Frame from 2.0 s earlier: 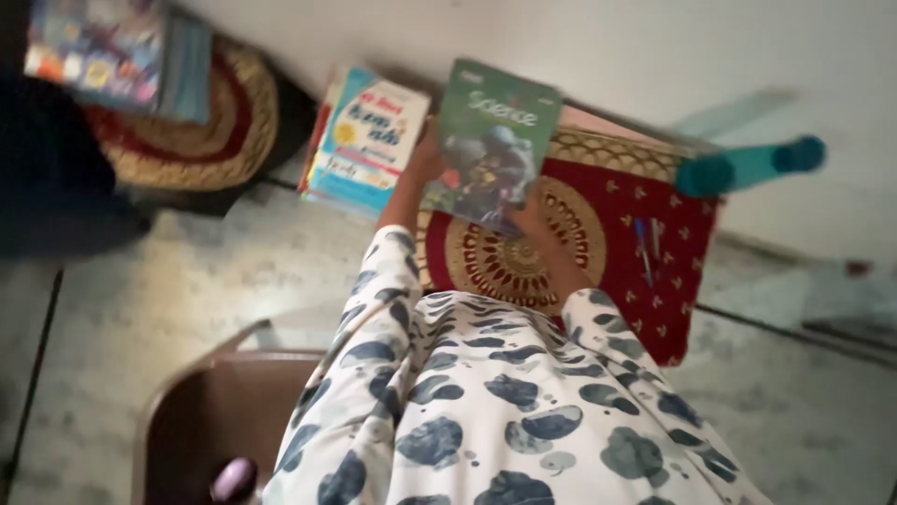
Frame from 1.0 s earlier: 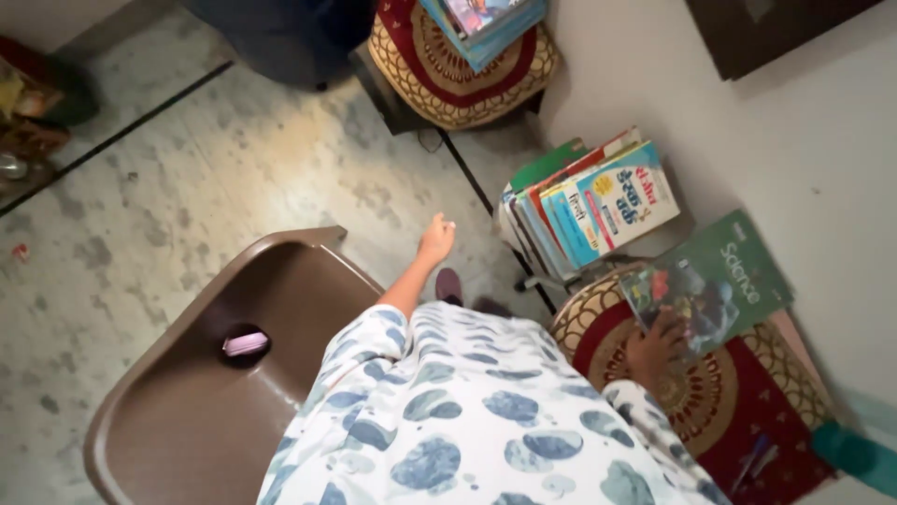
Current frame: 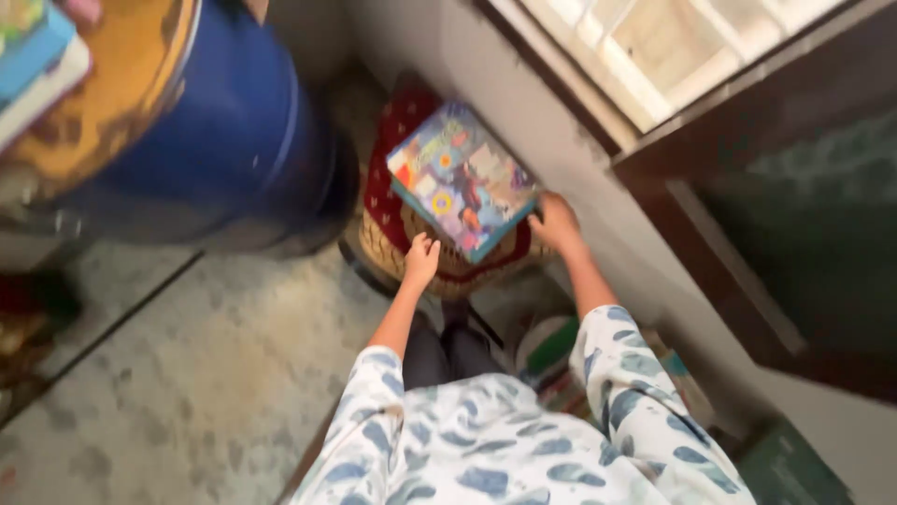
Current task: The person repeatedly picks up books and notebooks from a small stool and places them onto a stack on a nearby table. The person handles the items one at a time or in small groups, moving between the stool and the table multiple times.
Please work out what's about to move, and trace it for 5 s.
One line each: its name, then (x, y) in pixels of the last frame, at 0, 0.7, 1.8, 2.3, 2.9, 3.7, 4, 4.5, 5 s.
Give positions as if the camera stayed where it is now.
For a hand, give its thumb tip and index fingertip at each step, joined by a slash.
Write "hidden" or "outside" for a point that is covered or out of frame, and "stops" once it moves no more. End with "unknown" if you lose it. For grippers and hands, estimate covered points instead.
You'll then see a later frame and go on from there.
green Science textbooks: (785, 470) (785, 470) (785, 470) (785, 470) (785, 470) (785, 470) (785, 470) (735, 445) (729, 443)
stack of books with Science for You cover: (464, 180) (476, 198) (473, 204) (584, 206) (636, 483) outside outside outside outside
left hand: (438, 240)/(424, 230) (459, 223)/(446, 228) (446, 215)/(432, 185) (522, 198)/(529, 154) (609, 423)/(644, 408) (653, 502)/(684, 485) outside (692, 414)/(701, 366) (705, 402)/(707, 384)
right hand: (533, 213)/(545, 190) (504, 203)/(521, 186) (490, 231)/(499, 212) (567, 257)/(602, 252) (580, 477)/(601, 496) outside outside outside outside

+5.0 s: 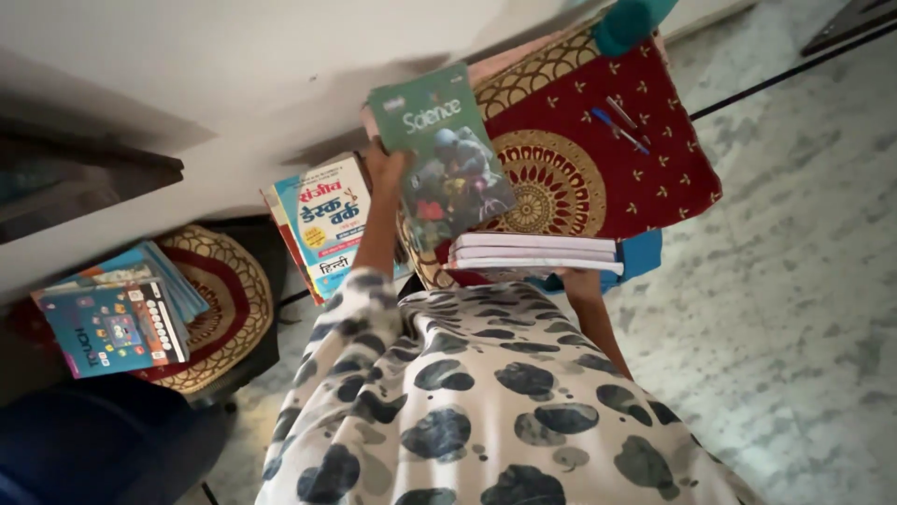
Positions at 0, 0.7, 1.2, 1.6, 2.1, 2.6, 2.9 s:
green Science textbooks: (440, 154) (510, 213) (540, 245) (506, 220) (514, 103) (537, 156) (526, 63)
stack of books with Science for You cover: (534, 255) (538, 258) (547, 278) (533, 250) (525, 146) (537, 184) (525, 133)
left hand: (407, 151)/(393, 138) (452, 248)/(454, 210) (471, 313)/(490, 253) (465, 309)/(460, 244) (452, 194)/(422, 134) (488, 201)/(452, 127) (468, 154)/(430, 117)
right hand: (558, 268)/(564, 250) (558, 270)/(568, 229) (561, 274)/(581, 223) (557, 237)/(564, 214) (540, 161)/(556, 129) (564, 151)/(586, 129) (540, 158)/(570, 143)

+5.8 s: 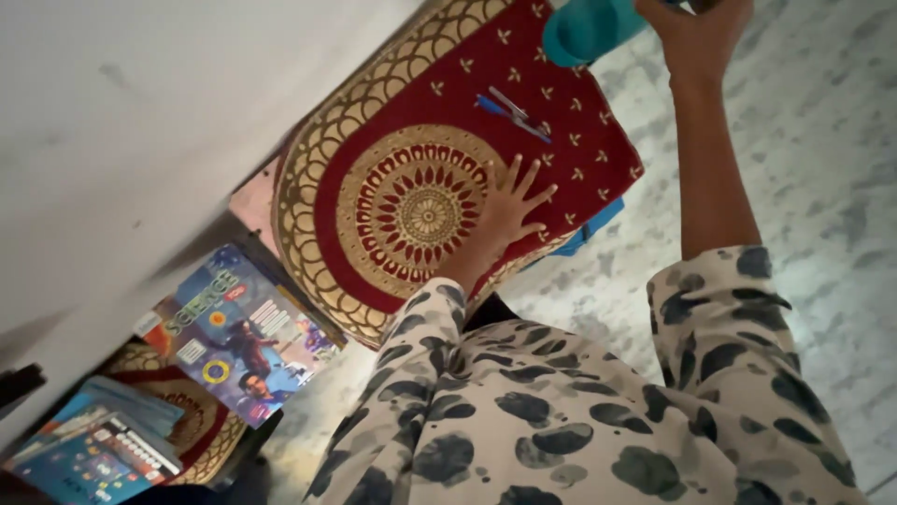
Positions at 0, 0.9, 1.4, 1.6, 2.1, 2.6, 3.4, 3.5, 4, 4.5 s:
stack of books with Science for You cover: (241, 334) (241, 334) (241, 334) (241, 334) (241, 334) (241, 334) (226, 422) (212, 435) (207, 444) outside
teal water bottle: hidden (542, 12) outside outside stops
pair of pens: (513, 115) (513, 115) (513, 115) (525, 79) (504, 36) (498, 25) outside stops
red and gold patterned tablecloth: (455, 182) (457, 182) (450, 188) (458, 176) (457, 162) (445, 166) (464, 157) stops
left hand: (543, 232)/(554, 188) (380, 176)/(336, 155) (373, 184)/(326, 170) (373, 184)/(324, 175) (376, 218)/(335, 209) (373, 227)/(333, 220) (260, 366)/(265, 356) (254, 378)/(259, 363) (251, 387)/(242, 381) (231, 498)/(168, 491)

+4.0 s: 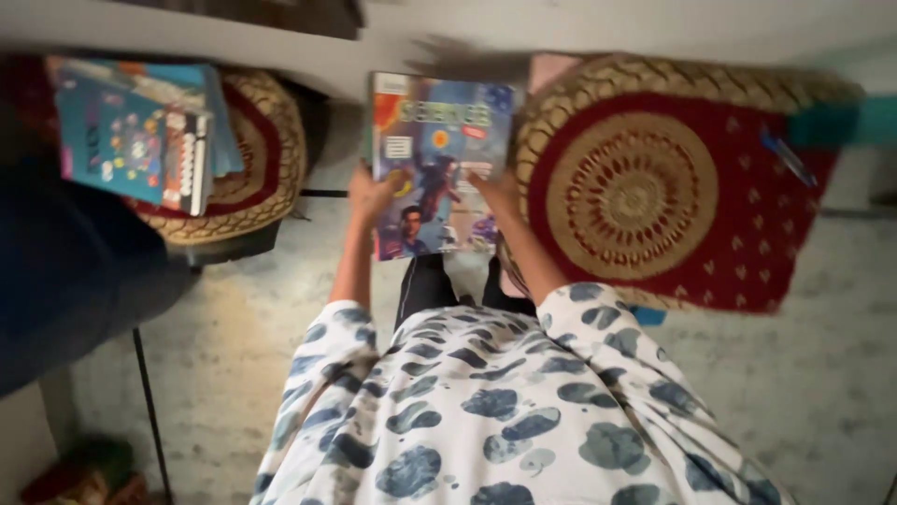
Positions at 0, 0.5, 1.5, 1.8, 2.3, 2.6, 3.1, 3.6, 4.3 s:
green Science textbooks: hidden (562, 164) outside outside outside outside outside outside hidden
stack of books with Science for You cover: (440, 166) (625, 184) outside outside (759, 8) (741, 8) (754, 61) stops
left hand: (407, 173)/(384, 163) (502, 220)/(473, 157) (634, 52)/outside (632, 55)/outside (630, 59)/(601, 7) (611, 65)/(568, 17) (466, 168)/(414, 152) (468, 168)/(433, 148) (478, 181)/(441, 174)
right hand: (470, 172)/(484, 161) (540, 147)/(566, 117) (703, 59)/(753, 30) (706, 58)/(734, 28) (710, 56)/(758, 29) (691, 58)/(780, 22) (604, 203)/(636, 182) (612, 227)/(621, 213) (585, 197)/(587, 191)

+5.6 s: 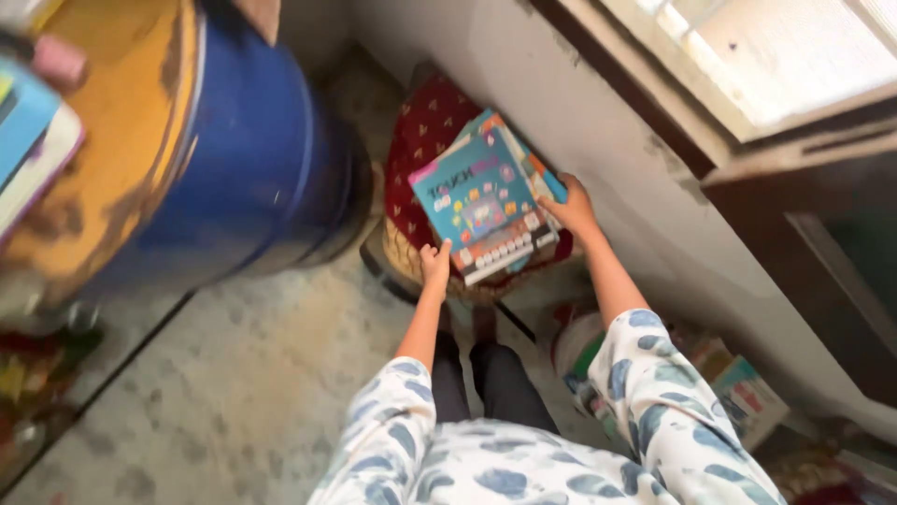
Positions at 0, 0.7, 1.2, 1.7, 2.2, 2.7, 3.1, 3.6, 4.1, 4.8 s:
stack of books with teal Touchpad cover: (484, 203) (467, 214) (475, 221) (466, 257) (488, 278) (611, 358) outside outside outside outside
left hand: (447, 245)/(428, 246) (442, 236)/(440, 234) (454, 246)/(456, 247) (444, 270)/(442, 275) (468, 293)/(448, 269) (559, 421)/(561, 353) outside outside outside outside
right hand: (536, 202)/(557, 179) (490, 201)/(501, 181) (501, 219)/(514, 192) (492, 259)/(520, 236) (514, 295)/(532, 267) (568, 380)/(614, 371) outside outside outside outside

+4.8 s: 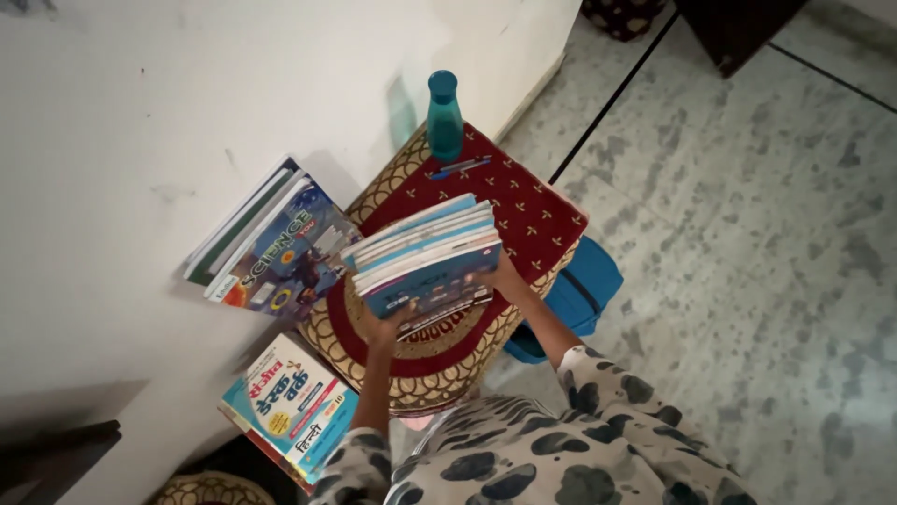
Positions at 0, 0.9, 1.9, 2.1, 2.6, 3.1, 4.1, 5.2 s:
stack of books with teal Touchpad cover: (426, 264) (371, 265) (347, 267) (353, 268) (367, 236) (401, 231) (401, 231) hidden
left hand: (413, 305)/(389, 283) (363, 316)/(316, 313) (308, 330)/(272, 335) (298, 353)/(292, 333) (327, 312)/(343, 300) (327, 322)/(334, 306) outside outside
right hand: (466, 274)/(479, 230) (404, 247)/(412, 211) (391, 210)/(391, 221) (402, 198)/(395, 212) (412, 205)/(407, 205) (407, 206)/(404, 206) outside outside

